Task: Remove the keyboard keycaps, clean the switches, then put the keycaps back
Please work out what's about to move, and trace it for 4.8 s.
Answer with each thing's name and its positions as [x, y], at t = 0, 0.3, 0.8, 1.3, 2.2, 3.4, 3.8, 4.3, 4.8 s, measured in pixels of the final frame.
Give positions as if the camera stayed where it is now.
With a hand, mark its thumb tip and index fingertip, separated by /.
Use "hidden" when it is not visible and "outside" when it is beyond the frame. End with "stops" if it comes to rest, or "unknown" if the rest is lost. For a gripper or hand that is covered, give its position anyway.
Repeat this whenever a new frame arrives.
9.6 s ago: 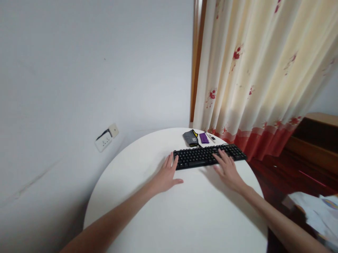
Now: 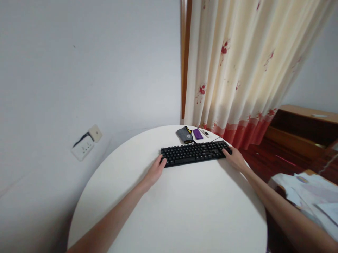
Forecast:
black keyboard: [195, 153] [185, 163] [183, 165] [181, 165] [181, 165] [142, 176] [143, 178] stops
gray pouch with yellow lining: [184, 134] [184, 134] [184, 134] [169, 138] [127, 147] [128, 150] stops
small purple packet: [198, 134] [198, 134] [198, 134] [182, 137] [138, 147] [139, 150] stops
left hand: [164, 158]/[166, 155] [154, 163]/[152, 161] [147, 161]/[146, 157] [141, 160]/[143, 156] [124, 157]/[127, 154] [116, 163]/[106, 162] [181, 194]/[185, 176] [188, 213]/[195, 198] [180, 194]/[185, 192]
right hand: [224, 149]/[225, 148] [219, 155]/[221, 155] [198, 131]/[204, 130] unknown

